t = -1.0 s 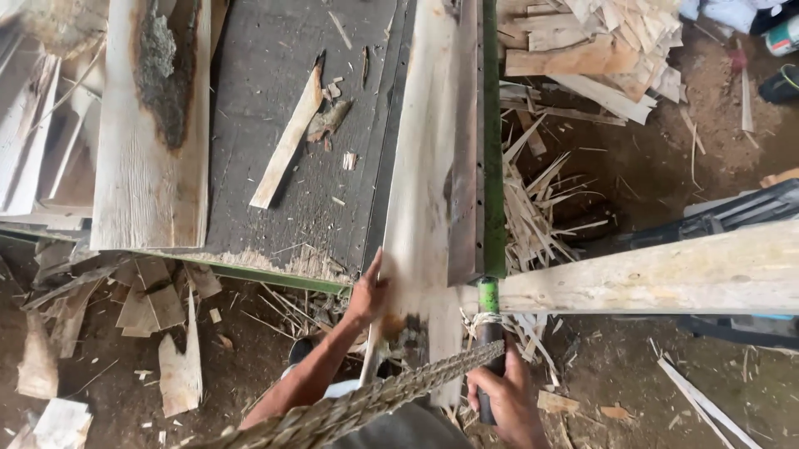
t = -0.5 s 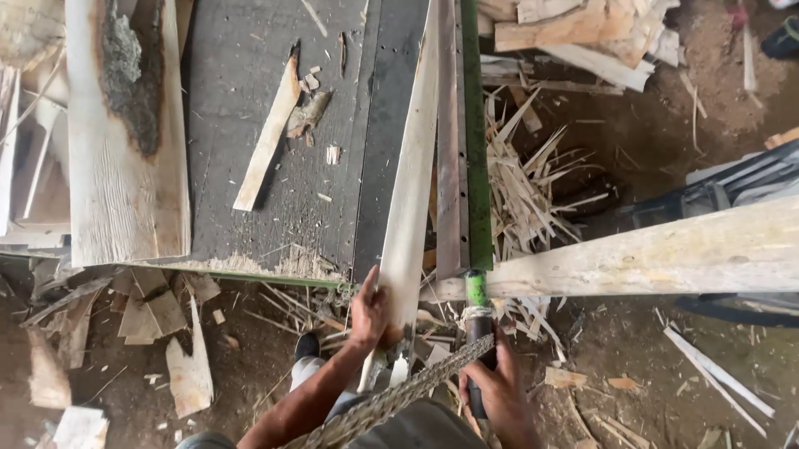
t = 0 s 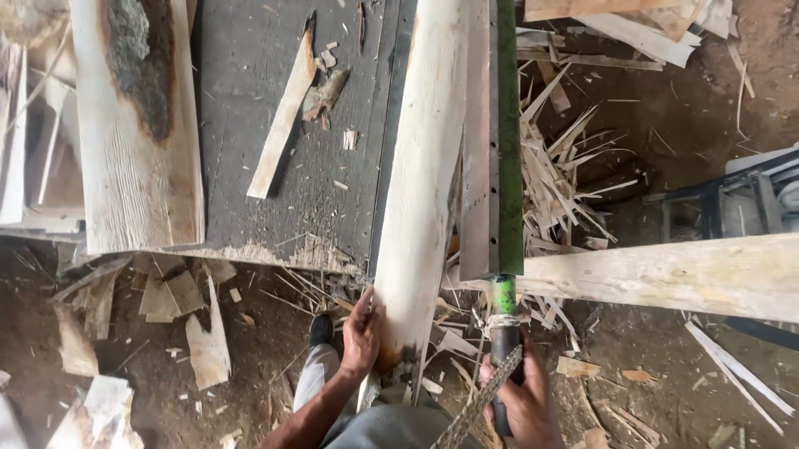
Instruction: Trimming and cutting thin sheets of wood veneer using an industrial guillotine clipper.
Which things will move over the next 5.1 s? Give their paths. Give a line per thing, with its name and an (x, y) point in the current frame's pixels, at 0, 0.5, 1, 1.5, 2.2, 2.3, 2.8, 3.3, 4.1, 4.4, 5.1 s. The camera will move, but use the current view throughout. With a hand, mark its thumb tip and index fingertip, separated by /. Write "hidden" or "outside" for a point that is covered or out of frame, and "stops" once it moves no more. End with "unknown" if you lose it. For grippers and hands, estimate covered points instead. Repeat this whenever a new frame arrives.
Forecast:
long pale veneer strip: (421, 181) (424, 155) (422, 135) (416, 142) (406, 128) (409, 114) (402, 111) (244, 93) (224, 165) (227, 170) (257, 128)
green guillotine blade arm with handle: (494, 168) (471, 152) (470, 149) (465, 156) (465, 149) (468, 145) (479, 155) (486, 175) (495, 166) (472, 181) (477, 156)
left hand: (380, 307)/(372, 285) (397, 274)/(390, 249) (400, 242)/(394, 222) (401, 244)/(393, 222) (382, 233)/(374, 214) (392, 223)/(385, 213) (411, 203)/(410, 194) (381, 176)/(377, 169) (360, 182)/(354, 181) (364, 185)/(357, 187) (339, 239)/(343, 240)
right hand: (489, 367)/(500, 327) (469, 362)/(485, 320) (467, 356)/(473, 333) (470, 357)/(479, 332) (459, 350)/(471, 320) (462, 349)/(474, 319) (475, 360)/(481, 320) (477, 357)/(490, 321) (490, 353)/(498, 337) (460, 342)/(476, 320) (472, 355)/(477, 324)

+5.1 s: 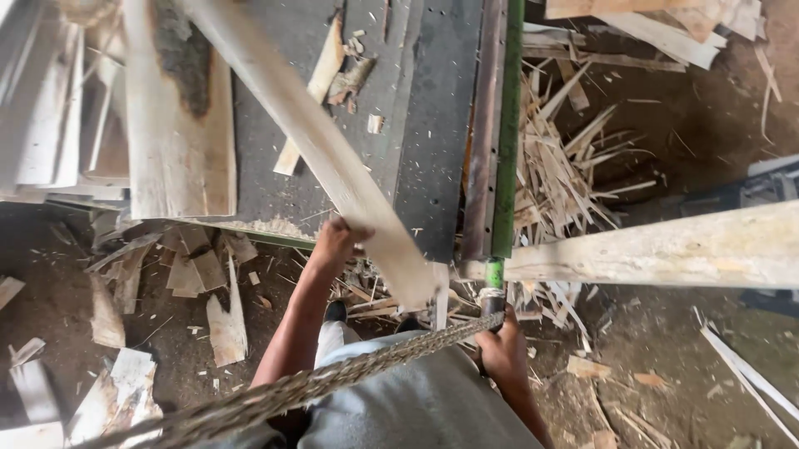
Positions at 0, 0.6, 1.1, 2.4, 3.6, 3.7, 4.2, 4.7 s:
long pale veneer strip: (297, 118) (350, 167) (250, 178) (246, 165) (231, 152) (235, 149) (261, 156) (227, 153)
green guillotine blade arm with handle: (494, 150) (491, 148) (490, 146) (487, 158) (483, 172) (481, 171) (518, 173) (474, 172)
left hand: (364, 222)/(368, 224) (350, 201)/(312, 167) (254, 197)/(258, 164) (284, 164)/(279, 163) (273, 161)/(260, 153) (275, 160)/(265, 154) (278, 160)/(268, 153) (275, 166)/(264, 158)
right hand: (483, 335)/(489, 308) (470, 323)/(490, 304) (468, 324)/(486, 306) (463, 333)/(483, 320) (463, 330)/(482, 313) (461, 328)/(480, 311) (505, 349)/(522, 335) (448, 330)/(462, 315)

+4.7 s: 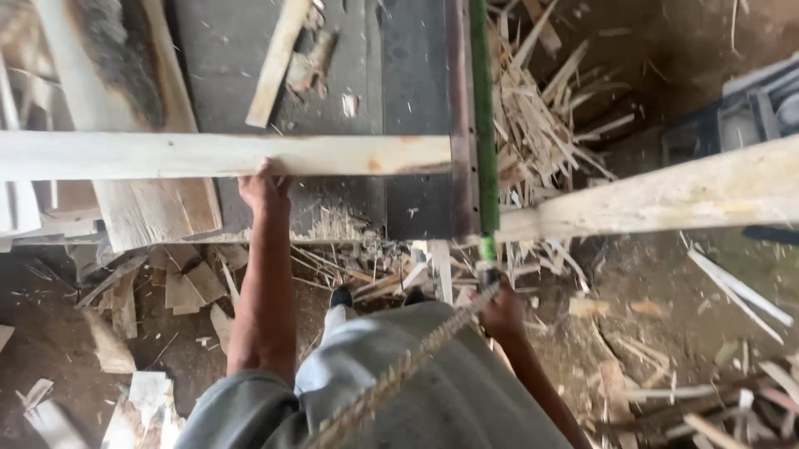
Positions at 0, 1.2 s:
long pale veneer strip: (212, 156) (297, 203)
green guillotine blade arm with handle: (473, 131) (464, 43)
left hand: (265, 161)/(251, 155) (303, 222)/(292, 216)
right hand: (472, 294)/(482, 277) (442, 307)/(442, 292)

